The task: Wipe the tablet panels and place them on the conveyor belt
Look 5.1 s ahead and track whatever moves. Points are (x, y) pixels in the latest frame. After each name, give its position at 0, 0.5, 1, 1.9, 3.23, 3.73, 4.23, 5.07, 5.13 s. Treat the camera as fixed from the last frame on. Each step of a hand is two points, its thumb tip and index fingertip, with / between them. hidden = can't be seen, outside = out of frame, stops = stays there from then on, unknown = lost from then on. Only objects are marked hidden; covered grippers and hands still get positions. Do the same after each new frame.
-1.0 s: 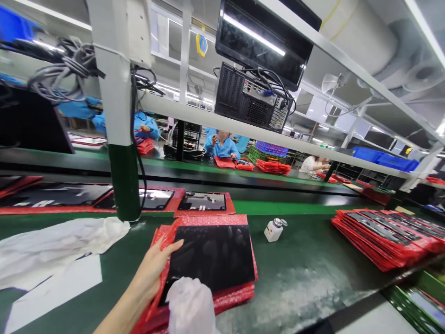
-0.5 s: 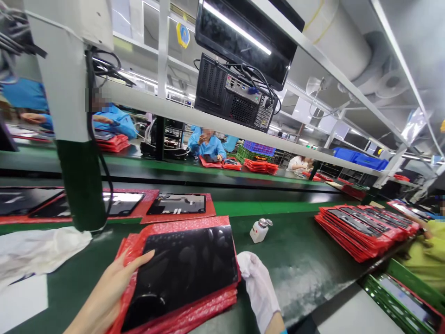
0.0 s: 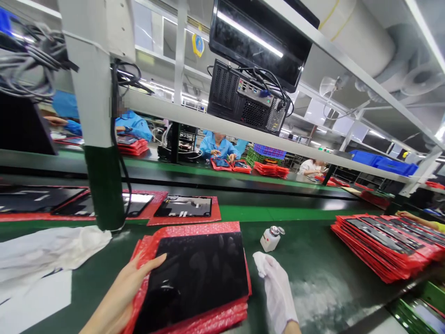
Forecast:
black tablet panel: (197, 276) (198, 276) (192, 243) (190, 276) (241, 181) (213, 208) (198, 207) stops
red bubble-wrap sleeve: (195, 229) (191, 227) (189, 278) (186, 236) (235, 199) (215, 208) (195, 208) stops
small white wiping cloth: (261, 263) (215, 236) (227, 243) (231, 250) (299, 236) (278, 225) (286, 231) (301, 243) (300, 242)
left hand: (169, 253)/(166, 244) (170, 249)/(169, 235) (162, 239)/(175, 243) (165, 261)/(162, 245) (228, 170)/(229, 172) (210, 186)/(209, 186) (271, 239)/(270, 222) (274, 234)/(272, 230) (274, 234)/(272, 230)
right hand: (262, 259)/(264, 267) (212, 242)/(210, 247) (224, 252)/(217, 242) (234, 252)/(228, 246) (297, 231)/(298, 236) (276, 227)/(277, 229) unknown

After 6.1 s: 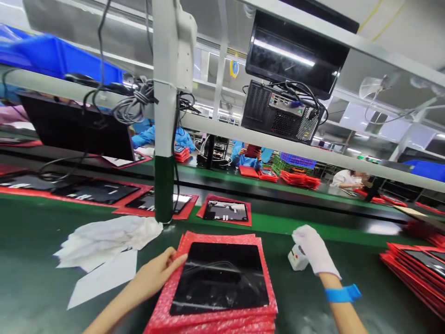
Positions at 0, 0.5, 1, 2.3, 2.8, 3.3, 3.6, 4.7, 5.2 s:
black tablet panel: (221, 276) (213, 278) (216, 280) (219, 261) (217, 282) (221, 282) (223, 284) (254, 204) (234, 210)
red bubble-wrap sleeve: (221, 239) (213, 239) (219, 241) (213, 286) (214, 232) (213, 231) (213, 232) (235, 186) (234, 210)
small white wiping cloth: (299, 237) (244, 245) hidden (249, 268) (218, 247) (256, 290) (208, 279) (294, 267) (252, 251)
left hand: (186, 254)/(173, 264) (189, 252)/(187, 260) (185, 249)/(184, 248) (203, 248)/(209, 247) (202, 258)/(203, 246) (201, 255)/(201, 241) (204, 256)/(204, 243) (236, 191)/(235, 191) (223, 189)/(222, 189)
right hand: (292, 237)/(290, 242) (236, 244)/(234, 244) unknown

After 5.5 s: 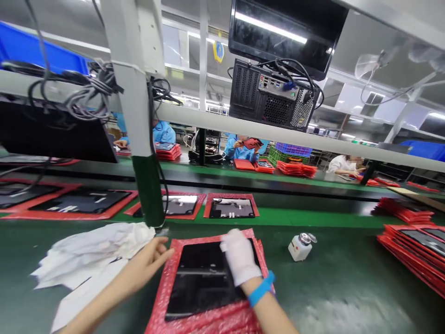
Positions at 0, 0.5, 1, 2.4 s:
black tablet panel: (209, 276) (208, 283) (219, 282) (213, 291)
red bubble-wrap sleeve: (205, 240) (206, 252) (202, 253) (197, 251)
small white wiping cloth: (228, 241) (217, 291) (230, 244) (259, 284)
left hand: (178, 249)/(172, 242) (179, 253)/(175, 259) (192, 258)/(188, 240) (188, 266)/(190, 251)
right hand: (225, 244)/(223, 248) (211, 294)/(209, 299) (233, 243)/(226, 246) (246, 285)/(246, 276)

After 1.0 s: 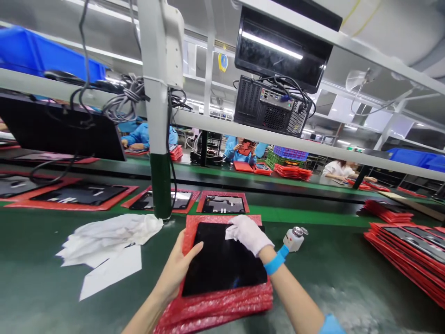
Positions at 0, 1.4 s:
black tablet panel: (224, 258) (218, 268)
red bubble-wrap sleeve: (219, 220) (211, 225)
small white wiping cloth: (232, 231) (257, 267)
left hand: (202, 238)/(196, 226) (197, 247)/(197, 237)
right hand: (234, 230)/(229, 233) (246, 267)/(245, 260)

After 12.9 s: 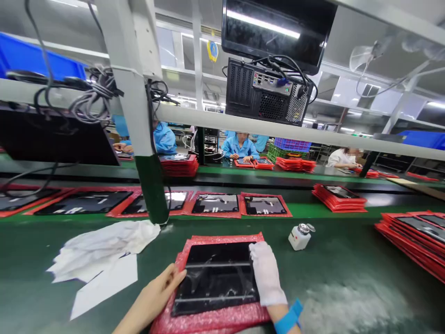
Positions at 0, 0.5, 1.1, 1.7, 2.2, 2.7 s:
black tablet panel: (217, 276) (230, 272) (229, 276) (219, 291) (217, 291) (225, 292)
red bubble-wrap sleeve: (217, 240) (194, 252) (195, 242) (216, 247) (214, 245) (221, 245)
small white wiping cloth: hidden (246, 285) (240, 236) (243, 248) (246, 259) (207, 304)
left hand: (185, 272)/(174, 285) (196, 263)/(185, 269) (190, 267)/(186, 255) (195, 276)/(196, 266) (193, 280)/(193, 267) (196, 281)/(195, 265)

